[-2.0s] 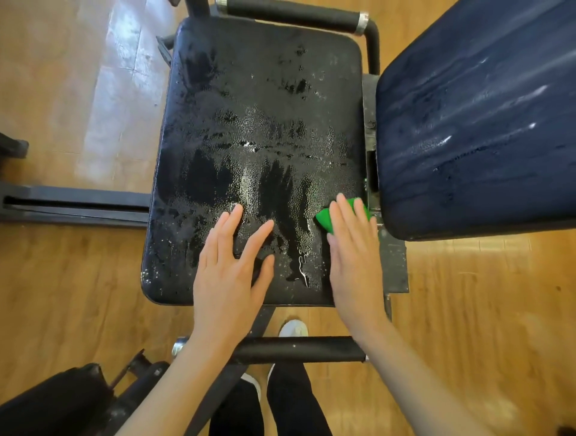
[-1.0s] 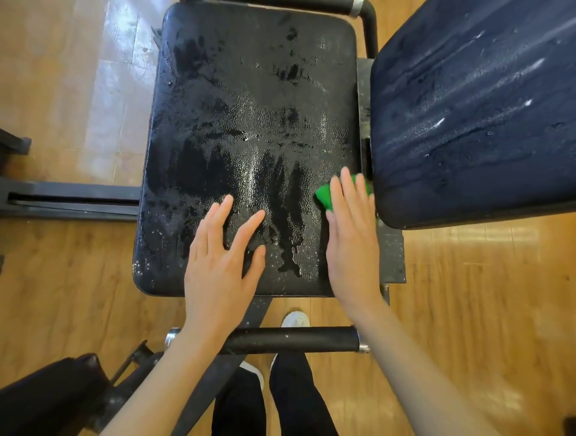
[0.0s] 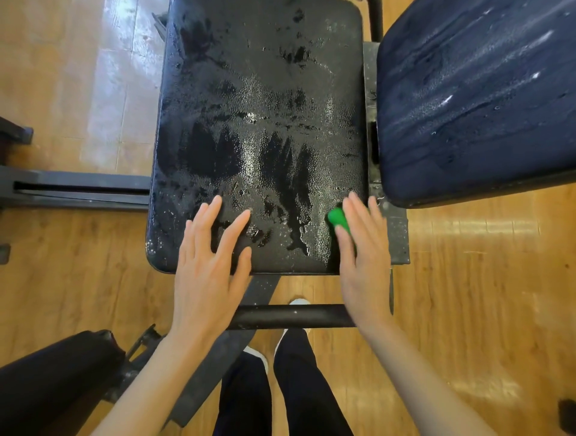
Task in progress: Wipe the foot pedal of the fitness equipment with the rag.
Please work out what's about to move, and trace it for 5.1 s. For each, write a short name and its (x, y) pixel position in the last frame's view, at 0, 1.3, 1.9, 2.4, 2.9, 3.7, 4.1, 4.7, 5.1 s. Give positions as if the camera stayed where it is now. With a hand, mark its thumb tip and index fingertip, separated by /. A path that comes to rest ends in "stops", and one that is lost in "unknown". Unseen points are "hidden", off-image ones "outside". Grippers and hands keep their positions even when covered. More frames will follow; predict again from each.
green rag: (347, 218) (299, 230) (279, 206) (265, 198) (253, 250) (252, 222) (239, 213) (158, 181) (160, 185)
left hand: (243, 246)/(239, 211) (238, 249)/(233, 215) (221, 260)/(213, 225) (222, 262)/(210, 230) (222, 263)/(209, 229) (220, 265)/(193, 231) (219, 264)/(177, 243) stops
right hand: (342, 226)/(348, 197) (281, 239)/(287, 208) (268, 212)/(269, 184) (250, 208)/(251, 179) (238, 267)/(233, 236) (245, 243)/(231, 222) (235, 234)/(217, 216) (150, 202)/(140, 190) (158, 196)/(141, 185)

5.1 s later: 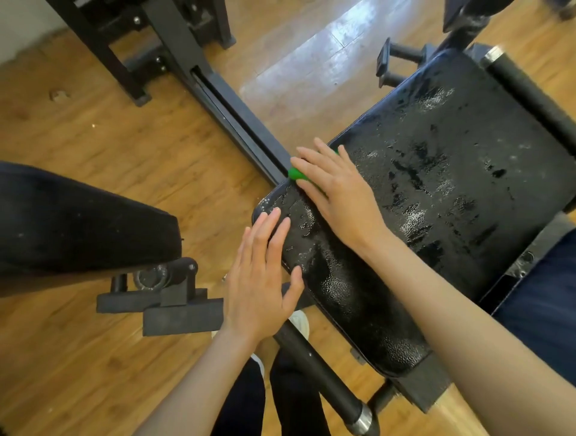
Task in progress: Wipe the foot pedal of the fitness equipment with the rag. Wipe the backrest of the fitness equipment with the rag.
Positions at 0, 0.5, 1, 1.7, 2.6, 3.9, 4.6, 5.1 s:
green rag: (311, 170) (331, 159) (296, 189) (281, 192) (303, 272) (337, 280) (486, 311) outside
left hand: (294, 260)/(282, 216) (278, 265)/(250, 223) (270, 271)/(252, 228) (268, 270)/(246, 228) (267, 271)/(253, 229) (282, 273)/(263, 228) (421, 259)/(409, 210) unknown
right hand: (304, 176)/(299, 158) (316, 171)/(311, 155) (279, 199)/(274, 181) (265, 205)/(260, 184) (294, 294)/(280, 266) (326, 303)/(319, 272) (444, 335)/(463, 287) outside

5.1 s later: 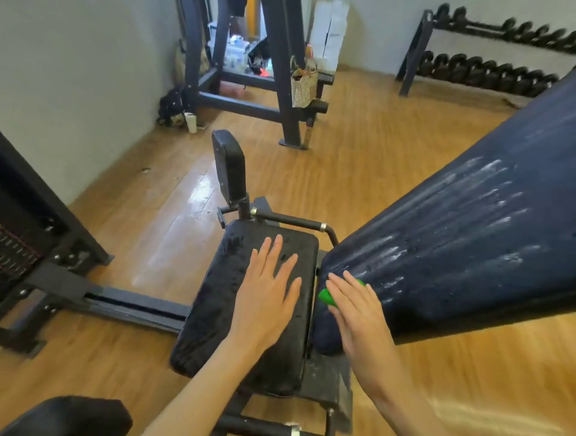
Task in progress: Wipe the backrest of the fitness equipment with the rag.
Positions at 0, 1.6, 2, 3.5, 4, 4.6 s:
green rag: (341, 291) outside outside outside outside outside
left hand: (297, 275)/(292, 255) outside outside outside outside outside
right hand: (330, 319)/(324, 283) outside outside outside outside outside

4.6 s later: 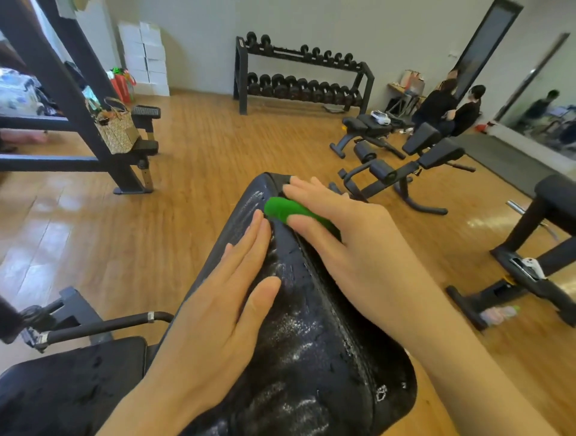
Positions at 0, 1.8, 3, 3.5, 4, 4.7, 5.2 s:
green rag: (301, 214) (281, 175) (234, 206) (248, 192) (232, 213) (235, 208) (247, 208)
left hand: (275, 275)/(269, 214) (267, 245)/(260, 195) unknown
right hand: (289, 220)/(274, 171) (272, 178)/(260, 153) (232, 228)/(215, 194) (245, 202)/(237, 181) (222, 221)/(221, 211) (221, 219)/(223, 201) (238, 220)/(227, 196)

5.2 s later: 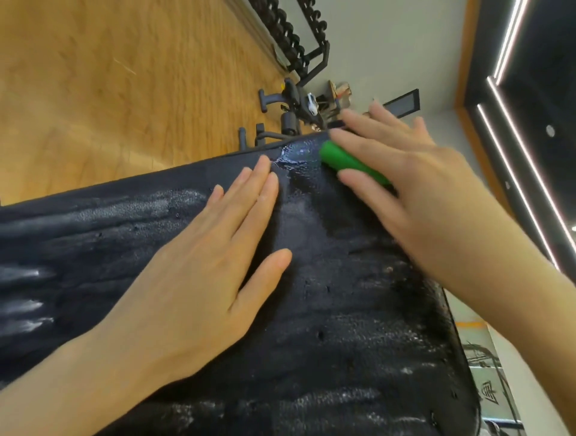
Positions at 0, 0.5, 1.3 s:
green rag: (358, 162) (359, 172) (371, 209)
left hand: (290, 246)/(276, 172) (295, 261)/(276, 179) (305, 292)/(287, 204)
right hand: (340, 168)/(328, 122) (332, 193)/(322, 145) (356, 232)/(344, 181)

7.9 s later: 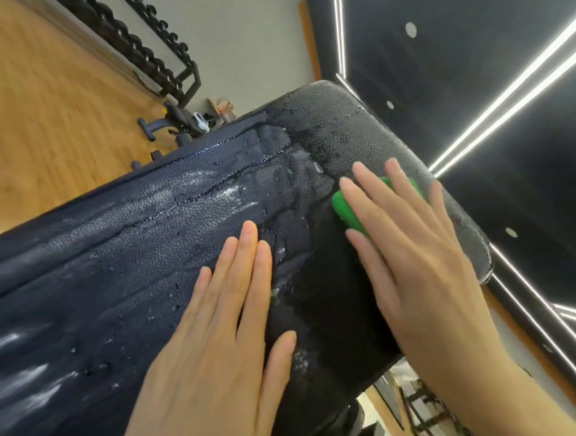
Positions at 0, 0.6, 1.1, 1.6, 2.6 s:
green rag: (375, 203) (344, 258) (287, 223) (343, 186) (263, 182)
left hand: (290, 323)/(260, 244) (287, 325)/(259, 243) (261, 301)/(225, 224) (263, 282)/(222, 215) (238, 258)/(200, 191)
right hand: (354, 233)/(346, 182) (321, 282)/(306, 235) (270, 256)/(258, 209) (331, 208)/(317, 160) (252, 211)/(243, 167)

